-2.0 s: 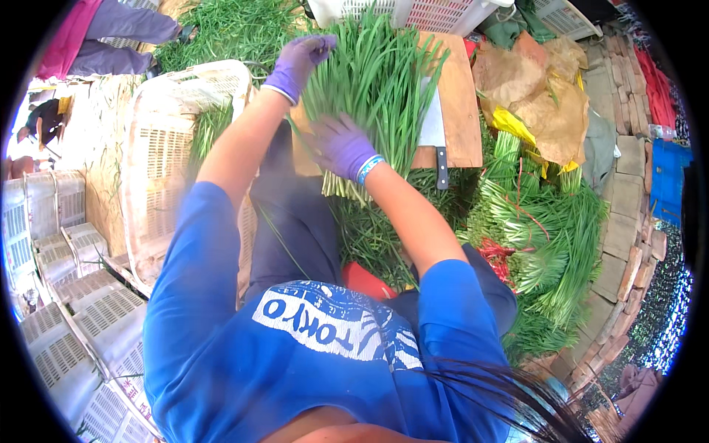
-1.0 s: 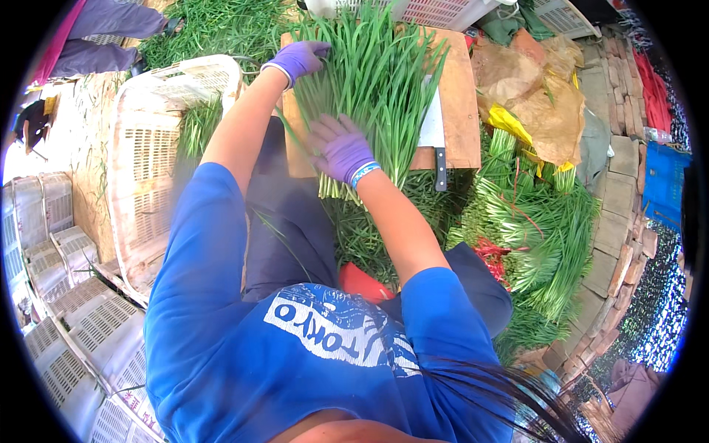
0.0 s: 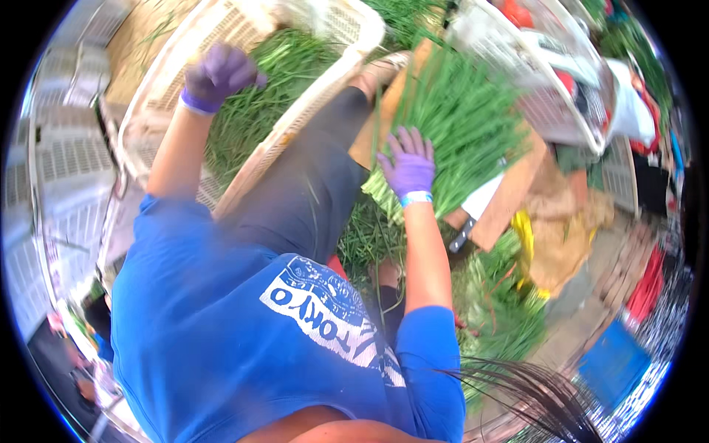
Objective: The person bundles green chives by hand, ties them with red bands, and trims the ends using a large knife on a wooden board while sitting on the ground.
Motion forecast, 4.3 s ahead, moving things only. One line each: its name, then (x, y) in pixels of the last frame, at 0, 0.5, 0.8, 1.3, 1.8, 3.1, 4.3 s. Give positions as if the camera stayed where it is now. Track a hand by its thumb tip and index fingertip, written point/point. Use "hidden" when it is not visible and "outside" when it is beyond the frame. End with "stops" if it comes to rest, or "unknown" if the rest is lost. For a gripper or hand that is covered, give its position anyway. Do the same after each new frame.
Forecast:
small handful of green chives: hidden hidden hidden (276, 58) (185, 102) (380, 351) (417, 348)
left hand: (249, 65)/(268, 56) (266, 89)/(242, 66) (269, 71)/(254, 43) (257, 79)/(249, 58) (159, 89)/(157, 75) (168, 240)/(203, 253) (384, 378)/(388, 368)
right hand: (380, 156)/(391, 135) (468, 143)/(483, 124) (508, 161)/(514, 145) (512, 188)/(519, 172) (552, 281)/(562, 246) (381, 383)/(390, 371) (393, 362)/(390, 360)

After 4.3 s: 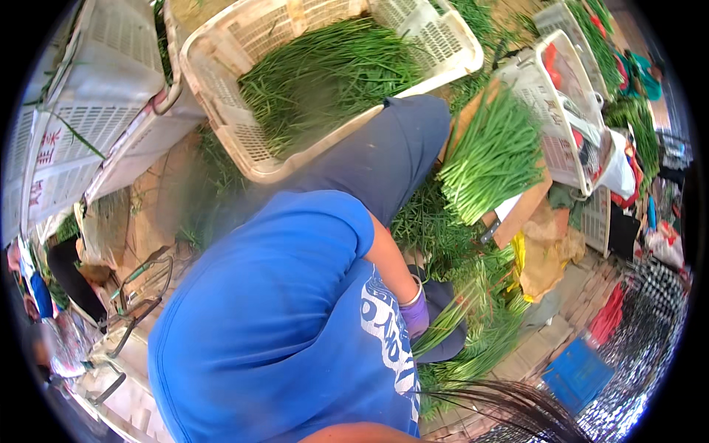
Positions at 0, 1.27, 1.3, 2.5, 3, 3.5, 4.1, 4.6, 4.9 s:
small handful of green chives: (445, 323) (408, 323) (408, 323) (399, 311) (404, 310) (402, 305) (400, 305) (421, 309) (435, 296)
left hand: (423, 348)/(420, 342) (430, 314)/(437, 313) (435, 313)/(443, 312) (433, 233)/(438, 234) (414, 298)/(408, 290) (443, 237)/(453, 217) (440, 244)/(449, 238) (472, 296)/(474, 301) (486, 276)/(485, 284)
right hand: (417, 340)/(410, 339) (380, 334)/(360, 328) (379, 334)/(359, 328) (379, 330)/(359, 327) (377, 328)/(357, 328) (381, 327)/(365, 326) (380, 327)/(366, 322) (387, 326)/(374, 320) (444, 306)/(458, 303)

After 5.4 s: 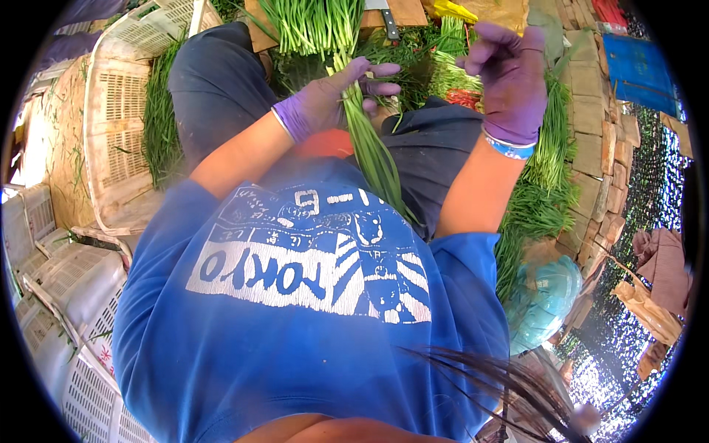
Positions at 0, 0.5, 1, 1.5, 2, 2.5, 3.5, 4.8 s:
large bundle of green chives: (310, 22) (310, 22) (310, 22) (310, 22) (310, 22) (310, 22) outside outside
small handful of green chives: (372, 150) (371, 154) (365, 156) (371, 164) (362, 54) (334, 11) hidden hidden
left hand: (365, 61)/(395, 75) (354, 52)/(399, 79) (373, 82)/(405, 92) (401, 144)/(404, 149) outside (327, 43)/(352, 34) (335, 9)/(278, 12) (338, 18)/(280, 2)
right hand: (516, 36)/(473, 23) (366, 104)/(368, 77) (428, 84)/(441, 60) (360, 117)/(350, 93) (463, 71)/(463, 36) (413, 65)/(403, 54) (334, 9)/(334, 33) (453, 110)/(449, 103)

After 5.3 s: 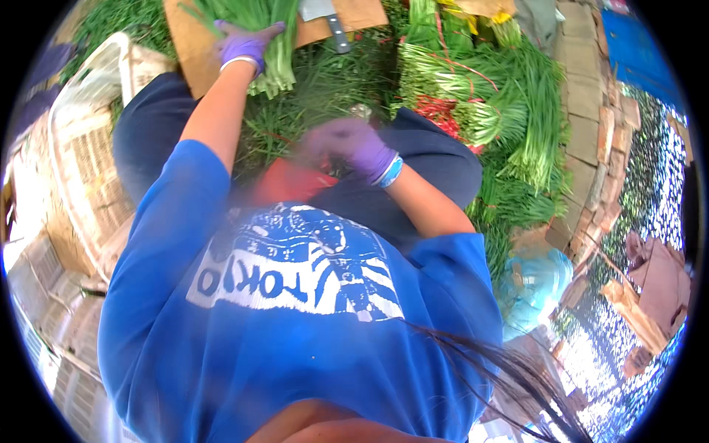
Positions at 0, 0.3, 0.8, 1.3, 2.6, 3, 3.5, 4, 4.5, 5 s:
large bundle of green chives: (260, 20) (257, 28) (255, 33) (255, 33) (255, 33) (255, 33) (243, 10) (245, 5) stops
red tie band: hidden (328, 142) (306, 126) (281, 133) (329, 13) (296, 27) (250, 52) (240, 51) (249, 51) (247, 49)
left hand: (285, 28)/(217, 26) (272, 21)/(210, 22) (307, 136)/(307, 125) (225, 117)/(227, 100) (199, 42)/(197, 36) (230, 50)/(224, 47) (237, 63)/(233, 47) (246, 53)/(230, 45) (253, 50)/(239, 39) (252, 50)/(242, 39)
right hand: (318, 146)/(314, 146) (320, 126)/(314, 124) (300, 145)/(302, 125) (324, 143)/(320, 151) (344, 12)/(353, 12) (288, 25)/(289, 27) (249, 53)/(250, 48) (247, 52)/(249, 48) (250, 49)/(255, 46) (250, 49)/(254, 46)

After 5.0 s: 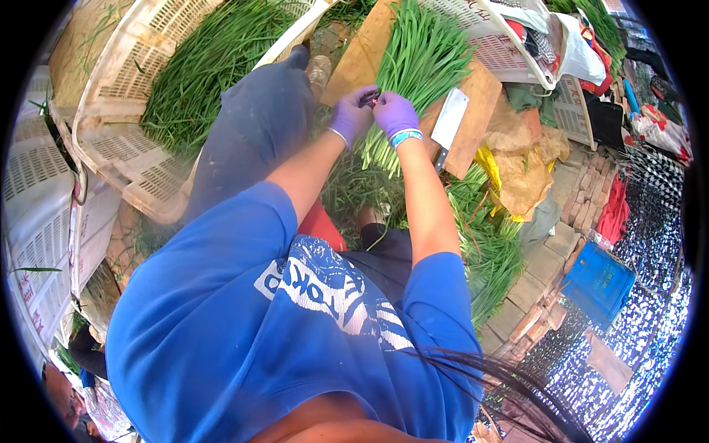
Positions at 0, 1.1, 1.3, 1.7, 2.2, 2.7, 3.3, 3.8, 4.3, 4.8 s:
large bundle of green chives: (415, 75) (410, 63) (409, 66) (390, 109) (545, 124) (440, 90) (514, 136) (469, 140) (458, 138) (464, 134)
red tie band: (374, 101) (385, 98) (385, 101) (374, 141) (505, 129) (393, 146) (470, 123) (450, 134) (435, 136) (438, 129)
left hand: (375, 105)/(378, 90) (386, 99)/(392, 92) (389, 95)/(386, 72) (381, 151)/(378, 147) (498, 150)/(505, 126) (405, 135)/(419, 116) (461, 149)/(495, 104) (421, 146)/(461, 116) (424, 132)/(451, 110) (422, 134)/(454, 111)
right hand: (379, 106)/(382, 106) (365, 96)/(411, 99) (381, 97)/(406, 101) (402, 138)/(375, 137) (522, 151)/(543, 141) (430, 141)/(451, 120) (463, 140)/(468, 134) (441, 152)/(445, 143) (426, 159)/(410, 164) (410, 155)/(397, 158)

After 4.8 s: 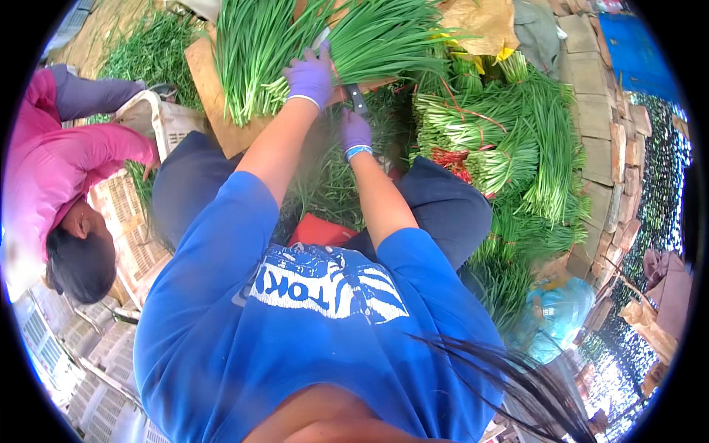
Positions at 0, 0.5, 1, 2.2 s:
large bundle of green chives: (360, 47) (293, 36) (257, 61) (267, 64)
red tie band: (335, 69) (290, 51) (278, 49) hidden
cleaver with black handle: (348, 83) (348, 83) (388, 54) (432, 66)
left hand: (330, 87)/(325, 44) (277, 70)/(303, 64) (295, 56)/(323, 48) (340, 72)/(352, 31)
right hand: (345, 109)/(345, 119) (405, 91)/(402, 88) (372, 97)/(377, 91) (392, 102)/(396, 107)

